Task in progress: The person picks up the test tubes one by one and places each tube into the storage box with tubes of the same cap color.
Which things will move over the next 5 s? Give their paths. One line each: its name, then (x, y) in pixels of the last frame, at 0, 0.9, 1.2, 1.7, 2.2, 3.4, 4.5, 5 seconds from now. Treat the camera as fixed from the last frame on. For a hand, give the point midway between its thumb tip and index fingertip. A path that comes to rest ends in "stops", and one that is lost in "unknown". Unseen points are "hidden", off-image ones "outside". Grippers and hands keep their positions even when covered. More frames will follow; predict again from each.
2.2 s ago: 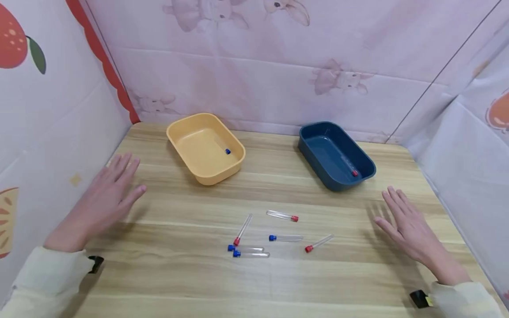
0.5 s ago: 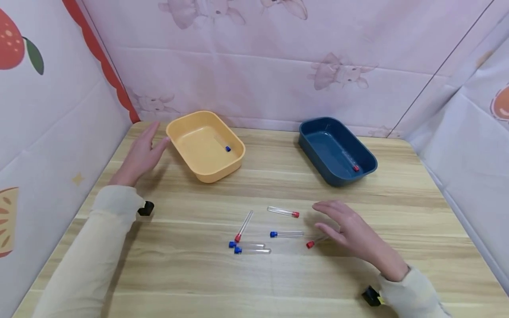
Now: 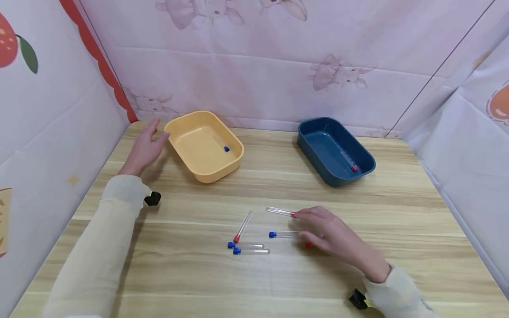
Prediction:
yellow storage box: (204, 146) (205, 146) (205, 146) (202, 148) (202, 150) (197, 157) stops
left hand: (161, 123) (169, 126) (168, 127) (162, 130) (160, 134) (159, 145) (158, 153) (158, 154)
right hand: (293, 225) (280, 231) (278, 231) (275, 229) (272, 228) (273, 234) stops

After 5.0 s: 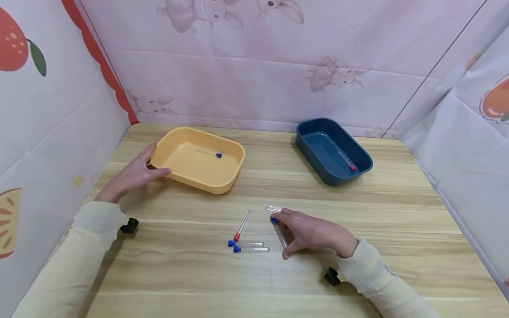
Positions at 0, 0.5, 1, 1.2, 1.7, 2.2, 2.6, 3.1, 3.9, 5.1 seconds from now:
yellow storage box: (198, 160) (199, 160) (204, 160) (208, 159) (215, 161) (219, 161) (221, 161) (224, 162) (230, 164) (230, 165)
blue-capped test tube: (280, 235) (279, 237) (286, 218) (289, 207) (285, 188) (270, 169) (254, 154) (235, 149) (224, 164) (224, 169)
left hand: (159, 155) (161, 156) (166, 158) (172, 159) (181, 162) (183, 161) (185, 161) (186, 162) (191, 165) (193, 164)
right hand: (272, 236) (273, 239) (280, 220) (283, 212) (280, 192) (265, 175) (248, 159) (229, 155) (219, 169) (226, 157)

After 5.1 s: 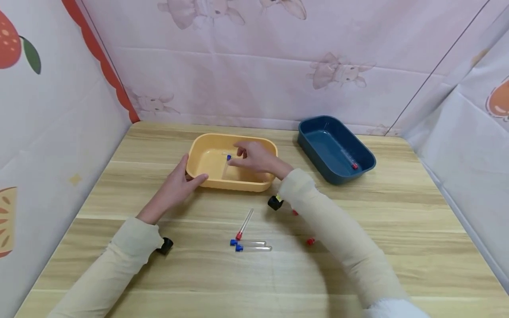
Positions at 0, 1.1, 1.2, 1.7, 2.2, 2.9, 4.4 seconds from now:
blue-capped test tube: (254, 248) (254, 248) (254, 248) (254, 248) (254, 248) (254, 248) (266, 241)
right hand: (227, 155) (256, 167) (259, 169) (262, 194) (257, 227) (255, 251) (269, 244)

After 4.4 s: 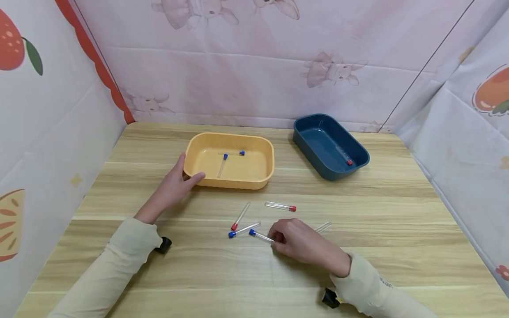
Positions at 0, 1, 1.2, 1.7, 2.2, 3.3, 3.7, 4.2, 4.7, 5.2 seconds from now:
blue-capped test tube: (264, 238) (269, 227) (272, 227) (273, 228) (272, 229) (269, 232) (270, 226) (274, 206) (273, 182) (264, 159)
right hand: (267, 241) (264, 232) (265, 229) (266, 228) (265, 228) (264, 232) (265, 227) (269, 207) (269, 184) (260, 161)

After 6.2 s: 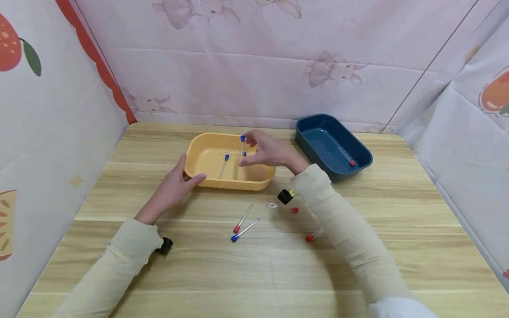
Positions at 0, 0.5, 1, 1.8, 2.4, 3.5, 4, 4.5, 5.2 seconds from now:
blue-capped test tube: (243, 148) (235, 160) (233, 164) stops
right hand: (238, 151) (231, 161) (230, 165) (231, 155) (243, 156) (258, 188) (255, 207) (253, 220) (250, 224)

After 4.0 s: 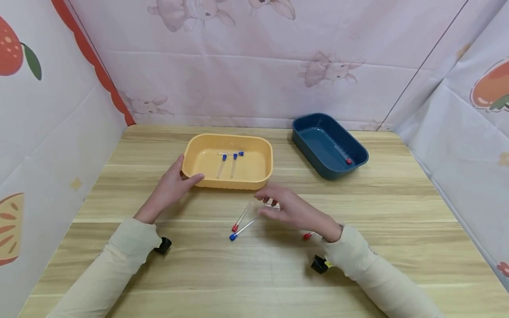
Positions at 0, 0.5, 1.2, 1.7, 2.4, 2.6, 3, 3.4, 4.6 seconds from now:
blue-capped test tube: (243, 229) (243, 229) (243, 229) (244, 229) (253, 238) (256, 235) (261, 233) (263, 227) (264, 229)
right hand: (252, 205) (250, 218) (247, 222) (246, 226) (255, 236) (259, 237) (263, 237) (263, 235) (258, 228)

